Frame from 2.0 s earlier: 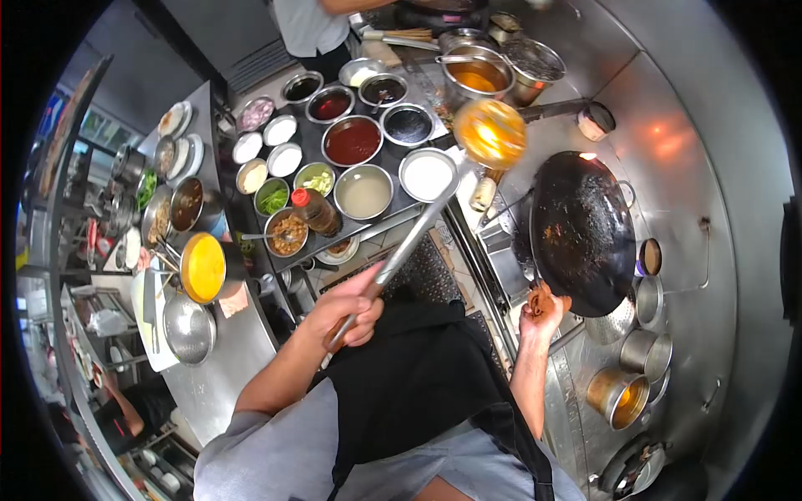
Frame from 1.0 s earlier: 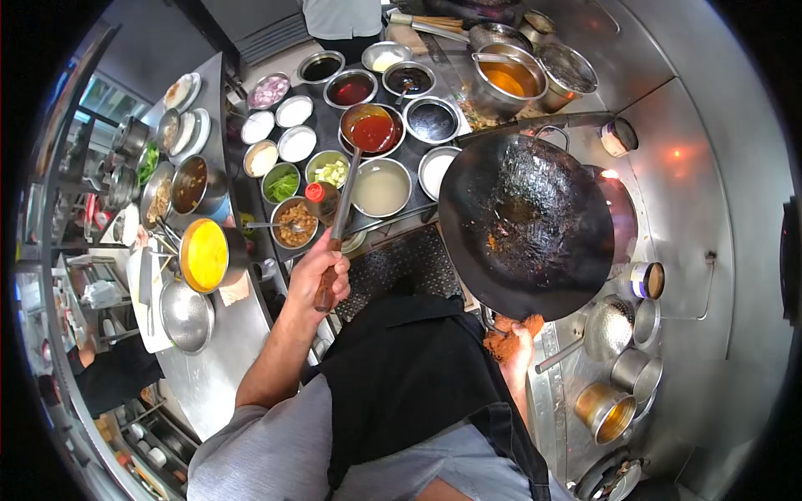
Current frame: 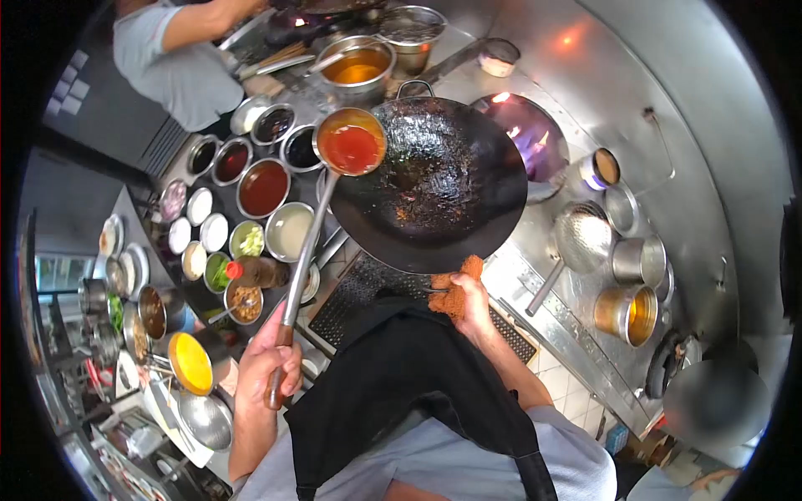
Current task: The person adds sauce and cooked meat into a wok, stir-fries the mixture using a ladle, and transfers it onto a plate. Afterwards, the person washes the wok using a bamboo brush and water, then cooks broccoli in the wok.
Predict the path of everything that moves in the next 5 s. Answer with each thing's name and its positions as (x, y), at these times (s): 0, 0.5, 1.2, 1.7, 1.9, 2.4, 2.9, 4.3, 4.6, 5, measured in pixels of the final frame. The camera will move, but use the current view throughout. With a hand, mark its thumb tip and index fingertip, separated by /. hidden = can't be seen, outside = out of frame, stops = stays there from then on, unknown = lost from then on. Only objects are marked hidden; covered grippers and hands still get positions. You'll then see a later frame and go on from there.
long metal ladle with wooden handle: (320, 219) (492, 161) (493, 154) stops
black wok: (429, 185) (524, 162) (529, 128) stops
orange cloth: (452, 291) (531, 244) (525, 234) (500, 273) stops
small steel bowl: hidden hidden outside outside outside outside (197, 431) (169, 382) (170, 371) (181, 383)
handful of pale green vegetable pieces: hidden hidden hidden hidden hidden hidden hidden hidden (242, 247) (231, 222)
left hand: (287, 353)/(288, 303) (461, 224)/(472, 191) (416, 347)/(412, 336) outside outside outside (266, 408)/(269, 408) (253, 383)/(255, 382) (254, 375)/(257, 376) (258, 368)/(261, 370)
right hand: (456, 277)/(451, 273) (536, 232)/(529, 227) (527, 218)/(516, 216) (501, 260)/(504, 265) (478, 270)/(493, 258) (253, 311)/(250, 305) (262, 316)/(255, 310) (250, 249)/(243, 246) (243, 246)/(241, 247) (229, 228)/(229, 227)

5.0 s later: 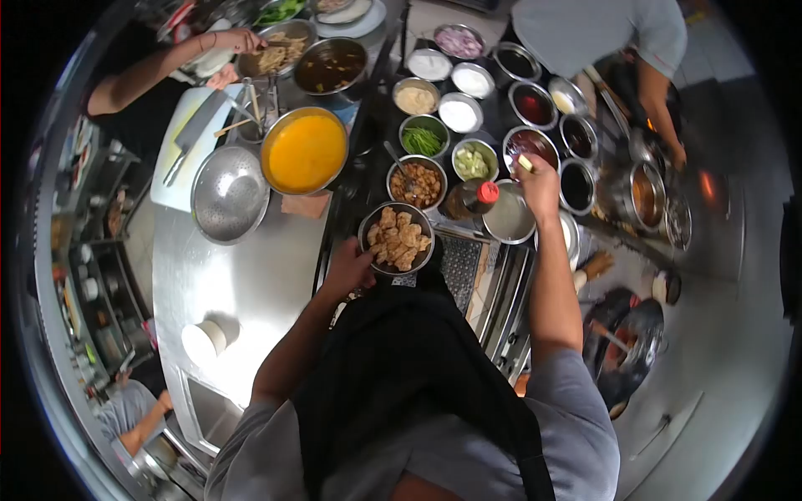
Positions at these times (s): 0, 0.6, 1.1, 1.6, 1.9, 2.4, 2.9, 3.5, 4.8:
long metal ladle with wooden handle: (617, 342) (617, 342) (622, 349) (616, 321) (619, 328) (642, 308) (640, 303) (618, 406) (586, 445)
small steel bowl: (397, 239) (572, 414) (635, 449) (667, 412) (669, 417) outside (341, 416) hidden hidden
handful of pale green vegetable pieces: (525, 163) (509, 324) (609, 406) hidden hidden hidden hidden hidden hidden
left hand: (370, 252)/(366, 255) (494, 328)/(492, 324) (614, 365)/(631, 358) (594, 353)/(606, 338) (603, 347)/(614, 334) (620, 306)/(629, 301) (634, 299)/(641, 299) (615, 421)/(612, 420) (578, 468)/(578, 469)
right hand: (518, 162)/(516, 158) (547, 367)/(552, 363) (598, 434)/(596, 436) (638, 393)/(639, 391) (641, 403)/(641, 401) (364, 465)/(366, 462) (284, 409)/(299, 401) (416, 477)/(410, 468) (411, 471)/(406, 466)

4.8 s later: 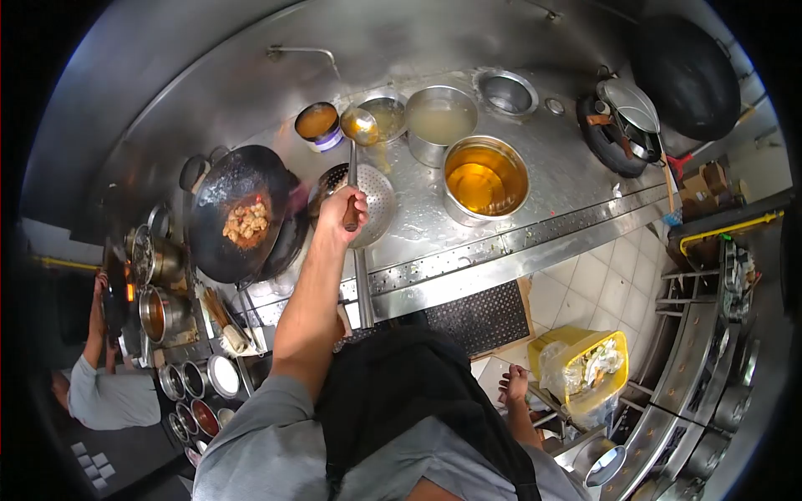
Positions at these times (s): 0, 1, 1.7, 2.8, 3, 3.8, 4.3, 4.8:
long metal ladle with wooden handle: (353, 160) (335, 207) (216, 426) (219, 430) (216, 430) (192, 416) (204, 291) (208, 268)
orange cloth: (341, 323) (341, 323) (341, 323) (341, 323) (341, 323) (341, 323) (328, 314) (304, 314)
left hand: (355, 189)/(354, 192) (329, 283)/(318, 254) (254, 478)/(237, 464) (248, 476)/(241, 462) (248, 477)/(239, 463) (212, 467)/(209, 450) (213, 343)/(206, 322) (213, 324)/(205, 303)
right hand: (512, 365)/(512, 367) (484, 364)/(486, 367) (247, 379)/(251, 379) (235, 381)/(237, 383) (235, 381)/(238, 384) (266, 372)/(271, 370) (317, 328)/(326, 310) (287, 304)/(278, 309)

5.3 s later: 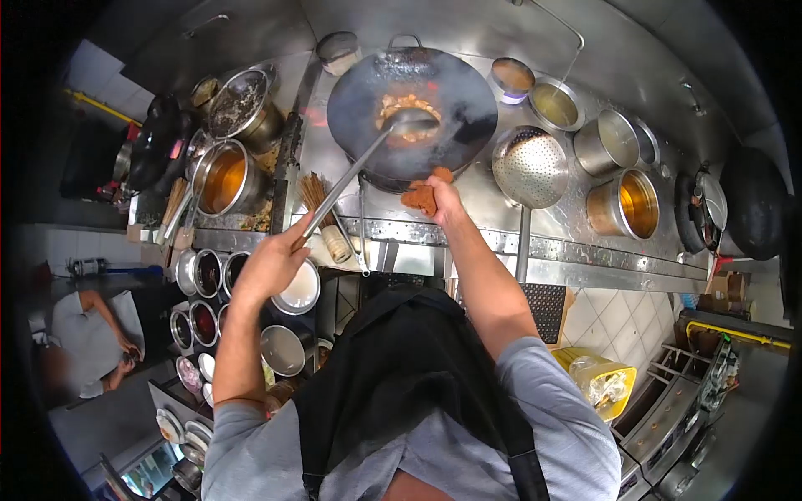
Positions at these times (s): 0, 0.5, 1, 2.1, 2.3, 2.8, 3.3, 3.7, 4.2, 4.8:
long metal ladle with wooden handle: (357, 167) (362, 168) (367, 176) (381, 146) (371, 165) (365, 177) (373, 184) (355, 202) (369, 162) (371, 172)
black wok: (412, 115) (415, 152) (415, 150) (415, 117) (415, 116) (415, 139) (414, 136) (415, 130) (415, 118) (416, 150)
orange cloth: (425, 194) (417, 264) (417, 260) (421, 197) (422, 196) (417, 234) (417, 230) (424, 209) (426, 197) (419, 261)
left hand: (306, 252)/(309, 212) (322, 254)/(324, 217) (332, 258)/(333, 223) (347, 215)/(349, 185) (321, 227)/(328, 191) (326, 253)/(330, 221) (331, 261)/(335, 229) (300, 284)/(305, 248) (333, 224)/(333, 194) (332, 259)/(332, 224)
right hand: (426, 179)/(417, 181) (421, 244)/(413, 233) (421, 247)/(411, 238) (423, 184)/(416, 184) (426, 181)/(418, 182) (422, 224)/(411, 220) (421, 220)/(410, 215) (431, 190)/(417, 192) (428, 182)/(418, 184) (423, 241)/(412, 232)

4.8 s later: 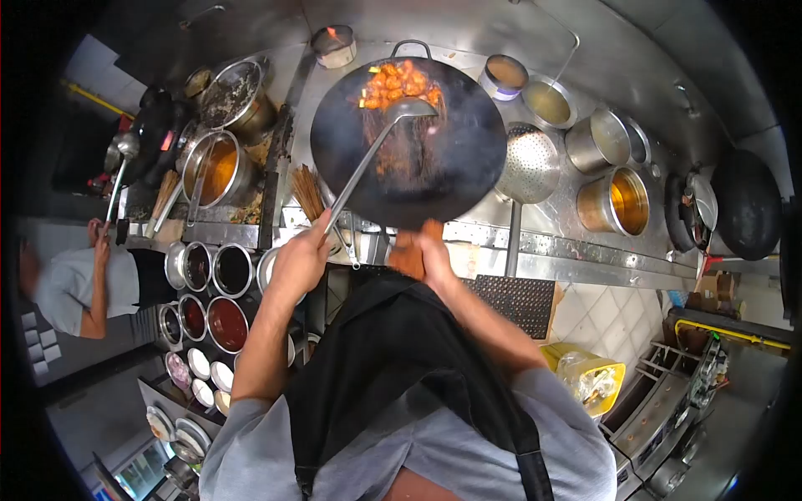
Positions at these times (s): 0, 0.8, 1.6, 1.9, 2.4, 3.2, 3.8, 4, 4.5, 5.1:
long metal ladle with wooden handle: (365, 163) (341, 195) (341, 160) (344, 189) (335, 203) (346, 189) (336, 199) (315, 190) (407, 208) (373, 186)
black wok: (409, 143) (409, 132) (402, 110) (397, 121) (398, 125) (407, 157) (412, 148) (418, 138) (416, 150) (413, 144)
orange cloth: (411, 253) (416, 215) (418, 189) (410, 198) (407, 205) (418, 267) (417, 255) (428, 232) (437, 251) (427, 244)
left hand: (324, 249)/(325, 214) (286, 288)/(289, 247) (295, 225)/(302, 193) (301, 254)/(304, 218) (285, 281)/(289, 243) (301, 283)/(300, 246) (281, 298)/(282, 260) (259, 282)/(261, 241) (376, 257)/(379, 254) (331, 246)/(338, 235)
right hand: (416, 233)/(405, 224) (422, 198)/(408, 199) (420, 175)/(411, 176) (413, 186)/(402, 186) (412, 187)/(399, 189) (418, 249)/(407, 238) (424, 243)/(416, 233) (433, 210)/(422, 206) (436, 235)/(430, 226) (431, 225)/(424, 219)

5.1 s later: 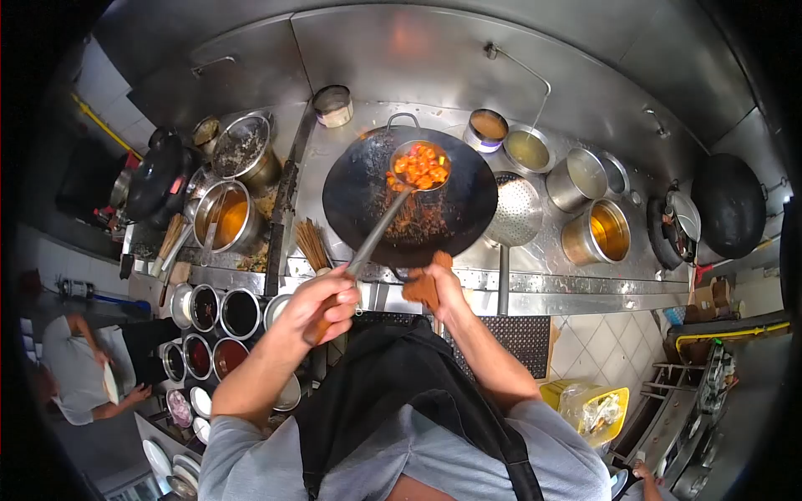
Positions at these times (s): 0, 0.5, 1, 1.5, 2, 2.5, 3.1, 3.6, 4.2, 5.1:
long metal ladle with wooden handle: (380, 230) (365, 247) (412, 277) (465, 331) outside outside outside outside (362, 354) (497, 141)
black wok: (410, 197) (414, 208) (421, 228) (417, 205) (391, 167) stops
orange cloth: (425, 284) (434, 321) (450, 327) (505, 292) (488, 274) (476, 260) (476, 256) (465, 235) (423, 237) (542, 379)
left hand: (346, 280)/(351, 272) (318, 304)/(334, 284) (377, 331)/(391, 311) (482, 396)/(466, 370) outside outside outside outside (464, 418)/(412, 401) (484, 160)/(485, 153)
right hand: (427, 267)/(421, 263) (436, 309)/(438, 296) (451, 313)/(441, 311) (499, 279)/(487, 286) (483, 261)/(473, 268) (475, 246)/(466, 253) (478, 240)/(467, 246) (466, 222)/(455, 228) (420, 222)/(416, 226) (554, 365)/(542, 365)

